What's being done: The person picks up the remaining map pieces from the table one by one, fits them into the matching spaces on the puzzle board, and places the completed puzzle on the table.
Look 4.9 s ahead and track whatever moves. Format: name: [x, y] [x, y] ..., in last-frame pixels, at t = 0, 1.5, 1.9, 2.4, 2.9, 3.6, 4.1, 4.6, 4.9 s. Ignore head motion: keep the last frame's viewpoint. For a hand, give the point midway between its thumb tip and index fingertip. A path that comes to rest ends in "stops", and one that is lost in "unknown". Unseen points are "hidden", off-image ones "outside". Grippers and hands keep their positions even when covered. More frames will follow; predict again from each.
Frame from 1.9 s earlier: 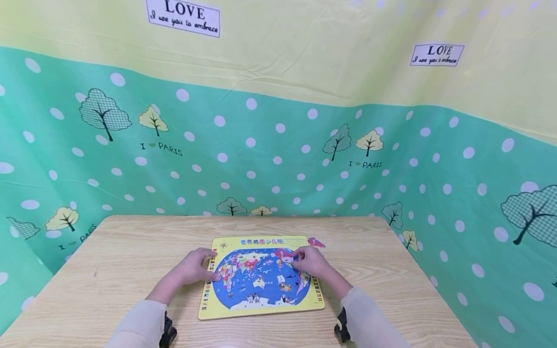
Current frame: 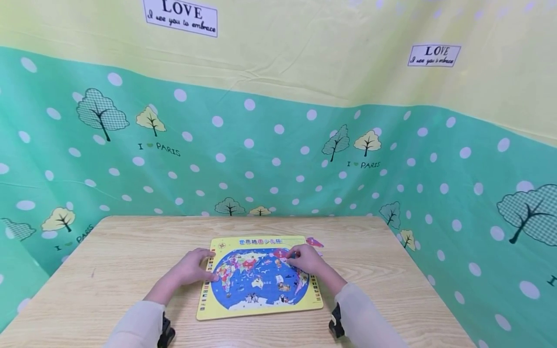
right hand: [283, 262] [283, 262] [286, 260] [297, 252] [310, 244] [318, 242] [317, 244] stops

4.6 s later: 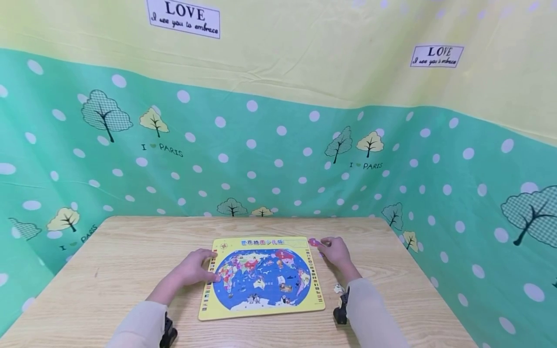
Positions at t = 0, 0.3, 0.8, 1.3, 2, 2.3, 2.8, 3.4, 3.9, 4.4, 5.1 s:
large pink-red map piece: [315, 243] [314, 242] [316, 244] [317, 244] [316, 242] [316, 242] [315, 241] [313, 240] [310, 239] [307, 240] [304, 242]
right hand: [318, 247] [316, 248] [318, 249] [319, 250] [318, 247] [318, 247] [315, 245] [315, 244] [312, 244] [309, 244] [305, 245]

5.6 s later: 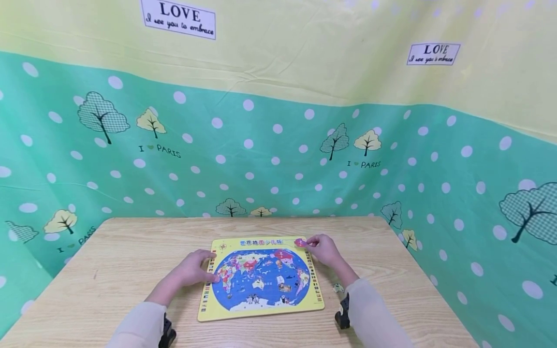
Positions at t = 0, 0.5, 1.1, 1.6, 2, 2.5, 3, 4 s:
large pink-red map piece: [300, 243] [299, 245] [297, 246] [294, 246] [293, 247] [291, 249] [289, 251] [285, 253]
right hand: [303, 247] [301, 249] [299, 250] [296, 251] [295, 252] [292, 252] [290, 253] [287, 255]

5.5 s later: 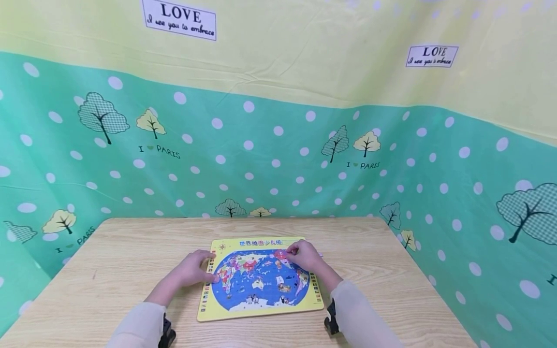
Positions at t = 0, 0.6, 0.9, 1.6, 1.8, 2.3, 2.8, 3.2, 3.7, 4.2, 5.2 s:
right hand: [282, 256] [282, 257] [282, 257] [278, 257] [275, 256] [275, 257] [278, 257] [284, 255] [291, 252] [299, 253] [317, 252]

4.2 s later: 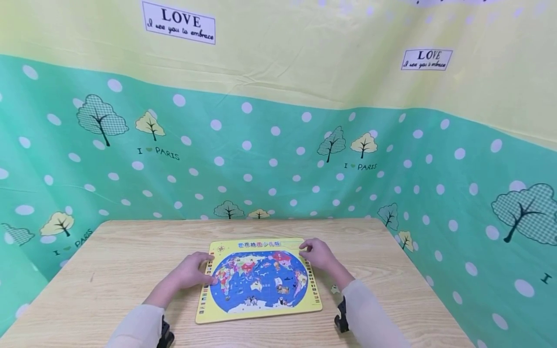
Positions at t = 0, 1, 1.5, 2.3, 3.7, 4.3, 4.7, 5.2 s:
small pale pink map piece: [319, 256] [319, 256] [320, 255] [319, 255] [317, 254] [313, 253] [310, 253] [306, 252]
right hand: [297, 254] [315, 253] [317, 257] [316, 258] [313, 257] [310, 256] [307, 256] [303, 255]

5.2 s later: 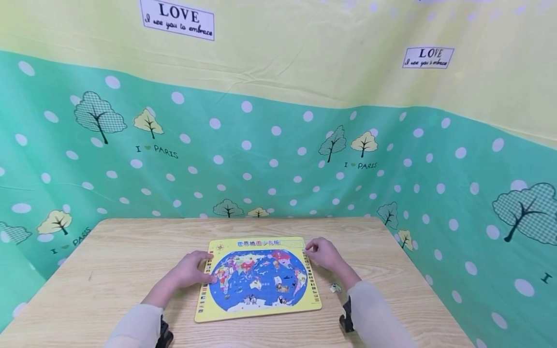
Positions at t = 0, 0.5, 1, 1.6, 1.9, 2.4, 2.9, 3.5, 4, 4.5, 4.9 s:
small pale pink map piece: [305, 251] [301, 250] [297, 250] [294, 251] [292, 251] [288, 252] [284, 252] [280, 252] [275, 253] [272, 254] [269, 255]
right hand: [303, 253] [298, 252] [295, 253] [291, 254] [289, 255] [285, 255] [281, 255] [278, 256] [273, 258] [269, 259] [267, 259]

